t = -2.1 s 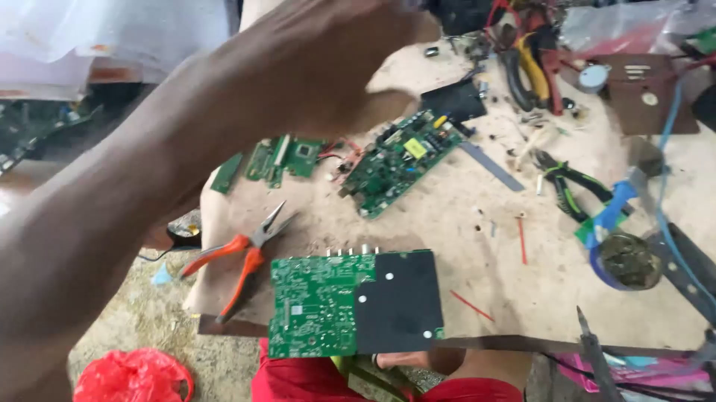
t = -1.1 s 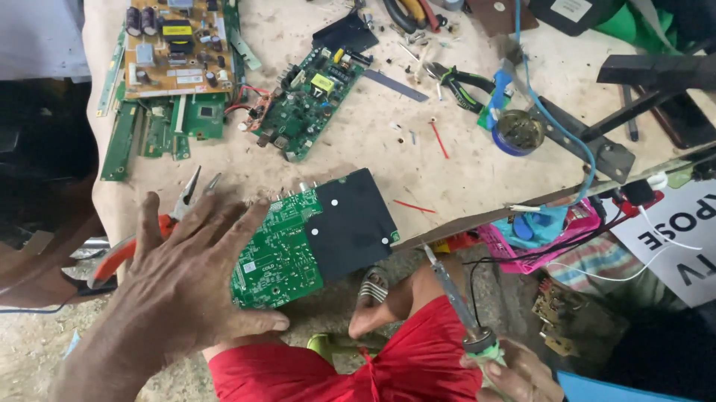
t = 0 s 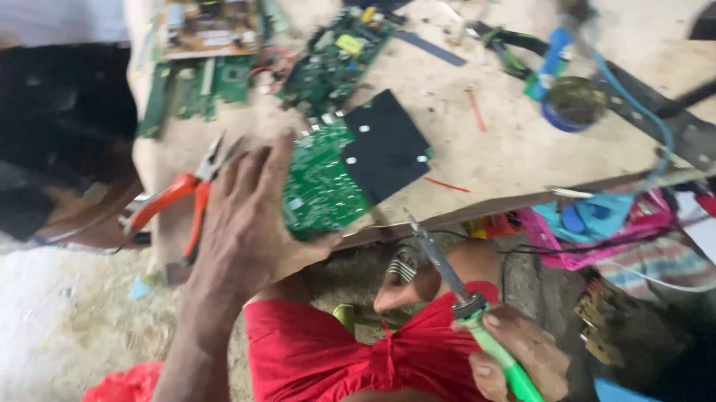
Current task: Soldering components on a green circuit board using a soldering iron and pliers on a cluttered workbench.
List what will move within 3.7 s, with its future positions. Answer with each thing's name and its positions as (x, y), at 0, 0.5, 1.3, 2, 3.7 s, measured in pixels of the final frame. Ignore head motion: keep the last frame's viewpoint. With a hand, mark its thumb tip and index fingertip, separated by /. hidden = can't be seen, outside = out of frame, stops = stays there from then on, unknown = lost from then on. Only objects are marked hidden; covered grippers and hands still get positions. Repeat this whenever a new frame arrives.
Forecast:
green circuit board with black plate: (351, 168) (340, 176) stops
green-handled soldering iron: (470, 309) (522, 285) (441, 296) (418, 291) (693, 349)
left hand: (339, 243)/(288, 127) (328, 258)/(254, 155) (317, 274)/(244, 165) (321, 271)/(250, 168) (539, 134)/(541, 88)
right hand: (482, 352)/(490, 318) (533, 297)/(487, 302) (468, 329)/(464, 307) (437, 320)/(444, 295) outside

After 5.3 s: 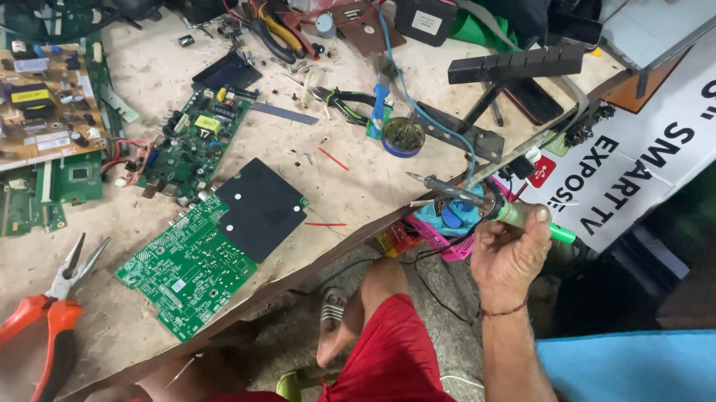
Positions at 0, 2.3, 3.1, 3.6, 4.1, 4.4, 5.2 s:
green-handled soldering iron: (492, 205) (406, 260) (335, 293) (414, 262) (340, 294) (326, 297) (320, 302)
red spool of solder wire: hidden outside outside (106, 381) (123, 351) (125, 352) (136, 348)
right hand: (541, 210)/(521, 216) (432, 319)/(437, 271) (324, 349)/(355, 323) (433, 254)/(406, 295) (363, 303)/(372, 281) (345, 305)/(353, 282) (336, 308)/(346, 291)

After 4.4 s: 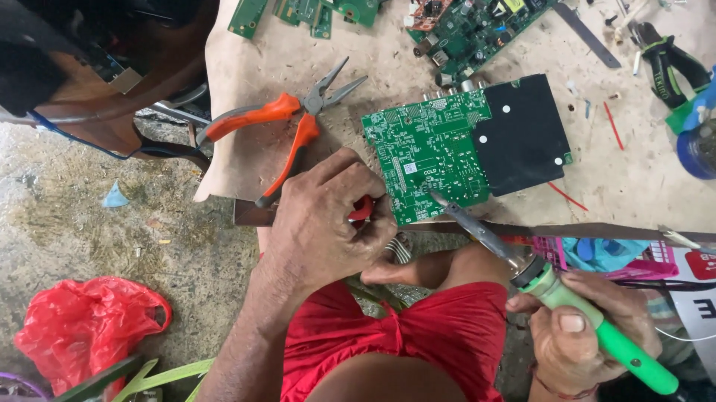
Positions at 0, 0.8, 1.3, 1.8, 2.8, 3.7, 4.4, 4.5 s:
green-handled soldering iron: (533, 275) (521, 275) (517, 273) stops
right hand: (569, 303)/(571, 279) (552, 298)/(557, 284) (544, 298)/(550, 277) (543, 300)/(550, 277) (547, 307)/(545, 278) (540, 295)/(546, 277) stops

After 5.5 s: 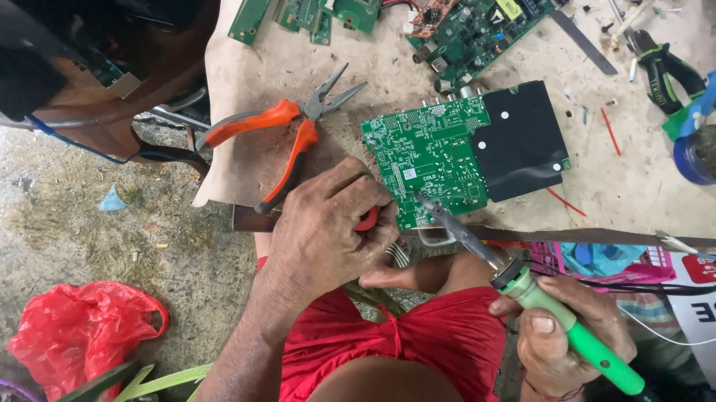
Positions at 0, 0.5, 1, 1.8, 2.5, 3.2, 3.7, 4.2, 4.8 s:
green-handled soldering iron: (511, 277) (511, 279) (512, 278) (513, 278) (506, 281) (502, 289) (518, 294) (537, 295) (523, 273)
right hand: (539, 304)/(549, 285) (538, 303)/(544, 285) (537, 304)/(545, 287) (543, 304)/(545, 288) (531, 307)/(538, 288) (505, 329)/(522, 298) (522, 334)/(542, 299) (559, 322)/(569, 302) (544, 297)/(557, 278)

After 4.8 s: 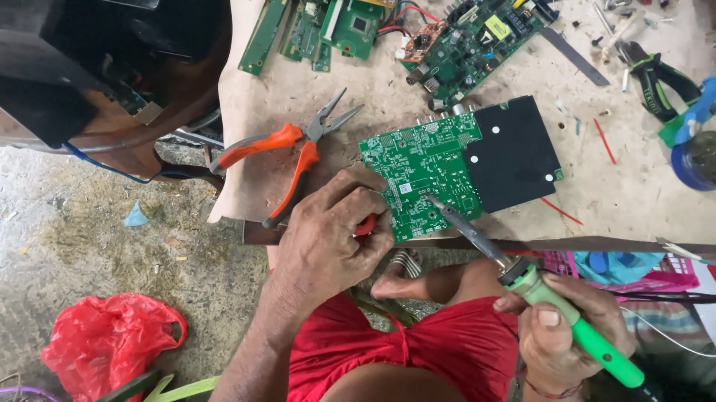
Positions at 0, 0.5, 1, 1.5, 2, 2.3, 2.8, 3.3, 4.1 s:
right hand: (539, 299)/(553, 281) (539, 289)/(542, 277) (536, 290)/(546, 273) (534, 291)/(544, 272) (539, 293)/(548, 273) (528, 298)/(540, 273) (534, 304)/(545, 279) (537, 309)/(550, 282) (539, 306)/(551, 282)

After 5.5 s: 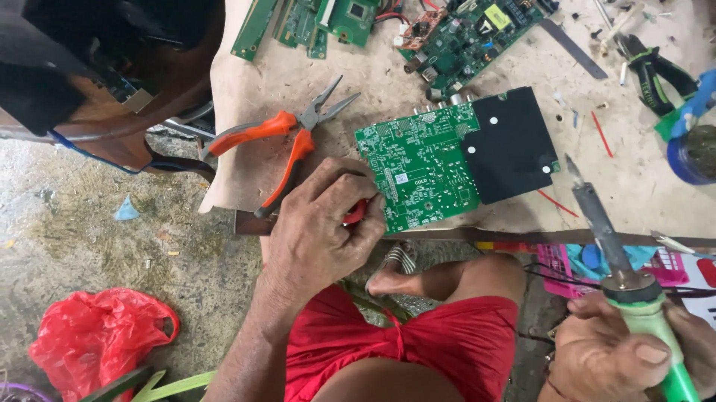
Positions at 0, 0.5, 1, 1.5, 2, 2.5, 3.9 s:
green circuit board with black plate: (458, 160) (460, 162) (456, 150) (460, 149) (481, 145) (488, 152) (479, 140)
green-handled soldering iron: (632, 293) (633, 318) (618, 326) (607, 330) (582, 326) (546, 315) (533, 321)
red spool of solder wire: (354, 212) (348, 182) (345, 154) (342, 144) (358, 140) (359, 155) (354, 133)
left hand: (377, 193)/(371, 197) (369, 171)/(364, 178) (374, 154)/(377, 147) (372, 141)/(372, 124) (389, 136)/(389, 127) (394, 143)/(393, 137) (388, 127)/(387, 120)
right hand: (658, 353)/(673, 315) (664, 368)/(671, 343) (656, 371)/(648, 346) (634, 370)/(644, 345) (623, 376)/(619, 340) (579, 320)/(528, 324) (562, 319)/(515, 327)

